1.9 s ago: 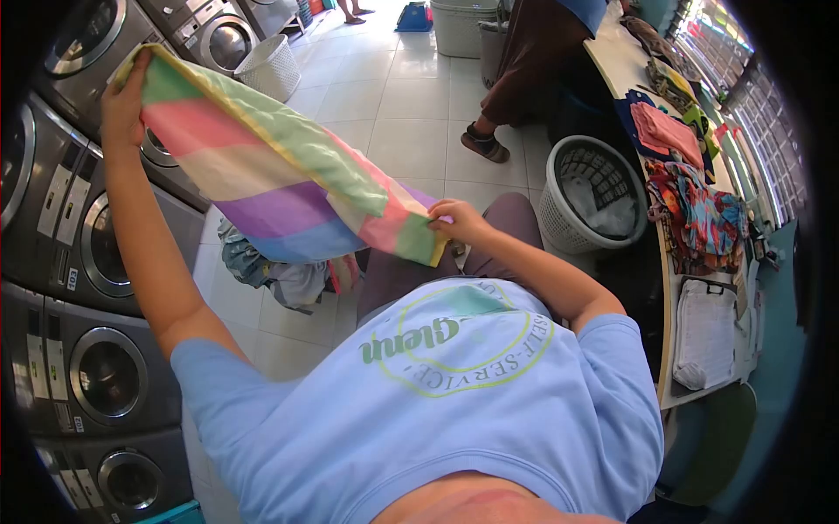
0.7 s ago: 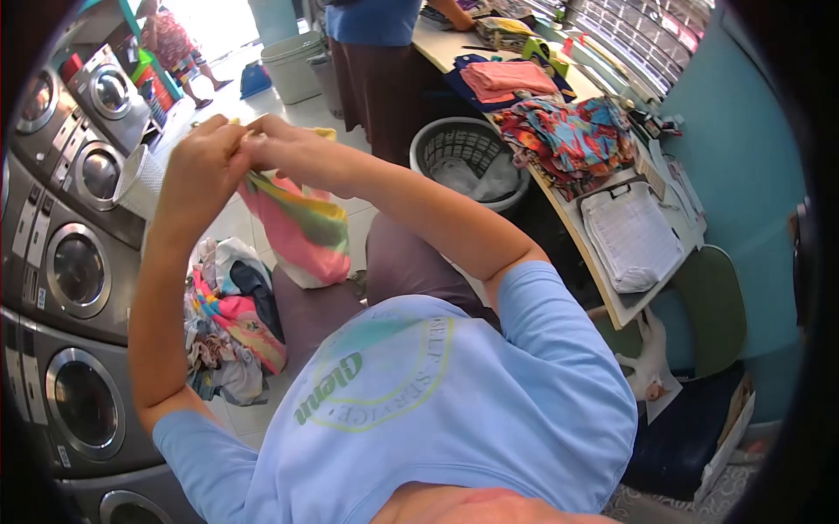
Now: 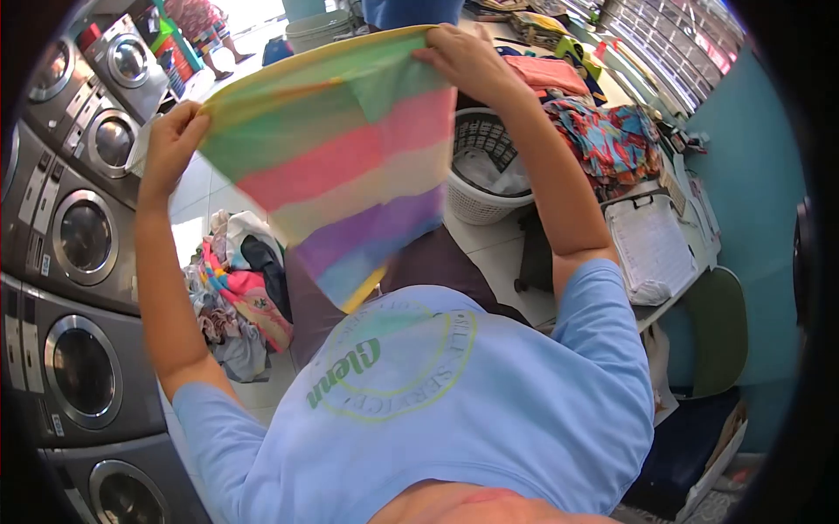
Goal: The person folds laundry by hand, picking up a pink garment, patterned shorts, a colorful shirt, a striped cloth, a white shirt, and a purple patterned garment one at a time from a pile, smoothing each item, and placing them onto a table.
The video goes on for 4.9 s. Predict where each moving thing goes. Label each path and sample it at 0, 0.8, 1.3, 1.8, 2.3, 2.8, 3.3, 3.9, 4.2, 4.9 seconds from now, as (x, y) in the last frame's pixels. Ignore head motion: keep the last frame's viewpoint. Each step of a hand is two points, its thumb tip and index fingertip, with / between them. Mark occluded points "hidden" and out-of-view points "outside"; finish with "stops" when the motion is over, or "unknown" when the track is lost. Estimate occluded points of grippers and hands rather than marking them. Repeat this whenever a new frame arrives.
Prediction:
pastel striped cloth: (343, 157) (405, 232) (423, 223) (427, 226) (427, 230) (427, 225) (431, 226) (381, 183) (336, 181) outside
folded salmon-pink towels: (548, 75) (548, 75) (548, 75) (548, 75) (548, 75) (538, 77) (535, 73) (574, 35) (609, 66) (607, 131)
left hand: (199, 114)/(207, 117) (326, 267)/(335, 267) (405, 250)/(387, 237) (390, 235)/(383, 243) (389, 238)/(374, 242) (383, 232)/(384, 238) (379, 231)/(385, 235) (315, 180)/(325, 181) (290, 167)/(304, 167) outside
right hand: (416, 54)/(433, 51) (512, 224)/(498, 208) (434, 236)/(435, 223) (577, 79)/(570, 81) (576, 100)/(583, 103) (580, 86)/(576, 89) (567, 72)/(560, 78) (609, 35)/(600, 28) (658, 75)/(642, 65) (642, 152)/(626, 144)

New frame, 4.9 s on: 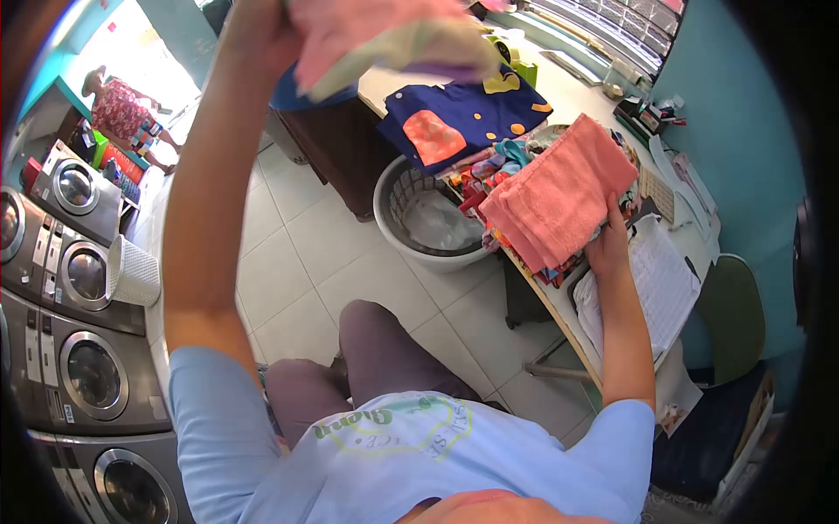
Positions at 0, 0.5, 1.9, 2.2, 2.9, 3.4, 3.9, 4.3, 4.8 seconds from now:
pastel striped cloth: (387, 37) (455, 109) outside stops
navy printed cloth with white back: (230, 379) (230, 379) (239, 417) (262, 426) (197, 426) (179, 431) (204, 468) (193, 412) (183, 390)
left hand: outside (381, 126)/(385, 131) (296, 414)/(292, 412) (308, 453)/(293, 432) (123, 446)/(126, 420) (102, 417)/(109, 405) (148, 451)/(143, 436) (103, 431)/(96, 419) (67, 418)/(63, 403)
right hand: (612, 192)/(589, 180) (614, 194)/(590, 181) (318, 383)/(316, 345) (290, 385)/(290, 381) (206, 236)/(204, 262) (173, 350)/(183, 346) (191, 391)/(179, 373) (243, 240)/(254, 222) (319, 208)/(323, 195)

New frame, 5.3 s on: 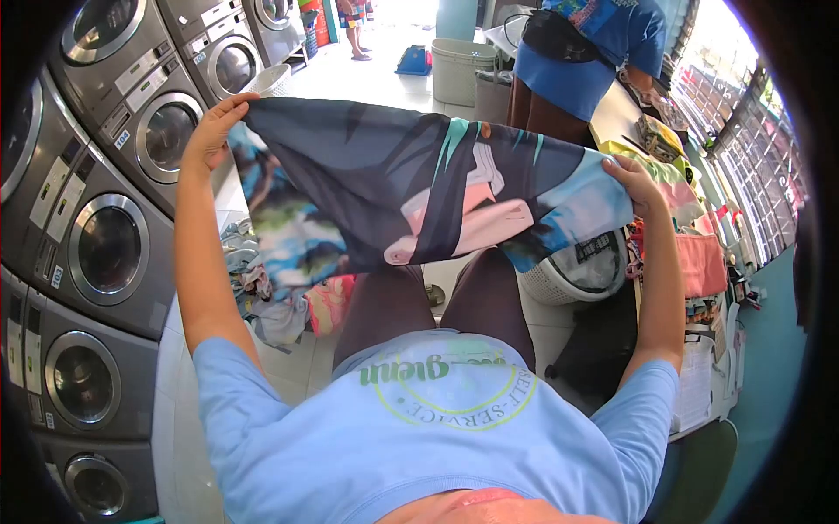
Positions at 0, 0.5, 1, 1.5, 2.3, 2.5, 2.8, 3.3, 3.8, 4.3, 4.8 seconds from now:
navy printed cloth with white back: (426, 186) (453, 179) (469, 252) (393, 157) (438, 160) (443, 257) (442, 268) (446, 271) (466, 261) (526, 226) (548, 176)
left hand: (247, 103)/(257, 98) (450, 151)/(431, 108) (472, 179)/(469, 154) (281, 37)/(290, 28) (291, 150)/(290, 145) (310, 300)/(315, 292) (354, 236)/(357, 226) (397, 262)/(375, 248) (400, 247)/(398, 243) (436, 256)/(442, 249) (463, 229)/(470, 220)
right hand: (604, 162)/(597, 163) (510, 139)/(497, 107) (490, 152)/(486, 165) (537, 186)/(538, 182) (581, 182)/(595, 148) (571, 318)/(571, 312) (533, 257)/(532, 255) (495, 277)/(511, 287) (519, 245)/(517, 244) (563, 180)/(556, 184) (574, 110)/(568, 120)

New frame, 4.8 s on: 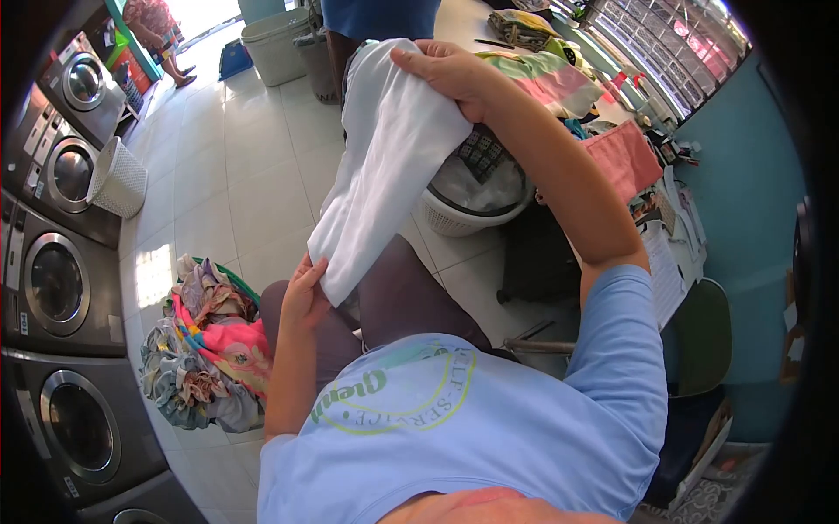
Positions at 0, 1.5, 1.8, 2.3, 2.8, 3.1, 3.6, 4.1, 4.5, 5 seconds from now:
navy printed cloth with white back: (387, 164) (438, 62) (513, 49) (524, 68) (524, 78) stops
bright pink cartoon-print cloth: (236, 348) (236, 348) (236, 348) (236, 348) (236, 348) (236, 348) (241, 351) (225, 371) (218, 375) (218, 375)
lavender patterned garment: (210, 287) (210, 287) (210, 287) (210, 287) (210, 287) (210, 287) (210, 287) (210, 287) (209, 276) (239, 298)
left hand: (325, 260)/(330, 238) (344, 278)/(354, 280) (345, 280)/(354, 281) (348, 279)/(356, 280) (347, 277)/(353, 278) (239, 313)/(225, 307) (214, 347)/(202, 352) (176, 401)/(176, 396) (204, 301)/(184, 297) (254, 331)/(253, 327)
right hand: (390, 54)/(390, 68) (477, 43)/(469, 17) (535, 68)/(547, 62) (544, 86)/(553, 85) (542, 98)/(546, 102) (515, 86)/(536, 84) (399, 130)/(409, 120) (293, 271)/(292, 266) (354, 291)/(356, 276) (335, 298)/(342, 289)

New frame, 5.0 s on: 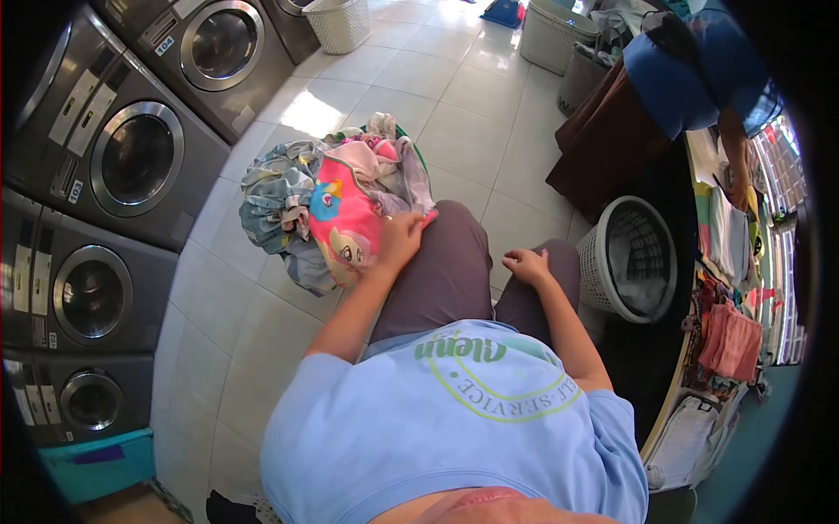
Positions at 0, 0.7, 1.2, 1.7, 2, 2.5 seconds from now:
lavender patterned garment: (408, 187) (511, 243) (505, 231) (521, 251) (520, 280) (544, 270)
left hand: (422, 223)/(423, 219) (457, 234)/(462, 208) (498, 254)/(499, 223) (551, 317)/(558, 222) (564, 247)/(575, 197) (595, 282)/(604, 247)
right hand: (499, 260)/(505, 258) (573, 273)/(552, 244) (603, 253)/(581, 195) (561, 334)/(582, 267) (606, 328)/(602, 296) (597, 253)/(603, 256)

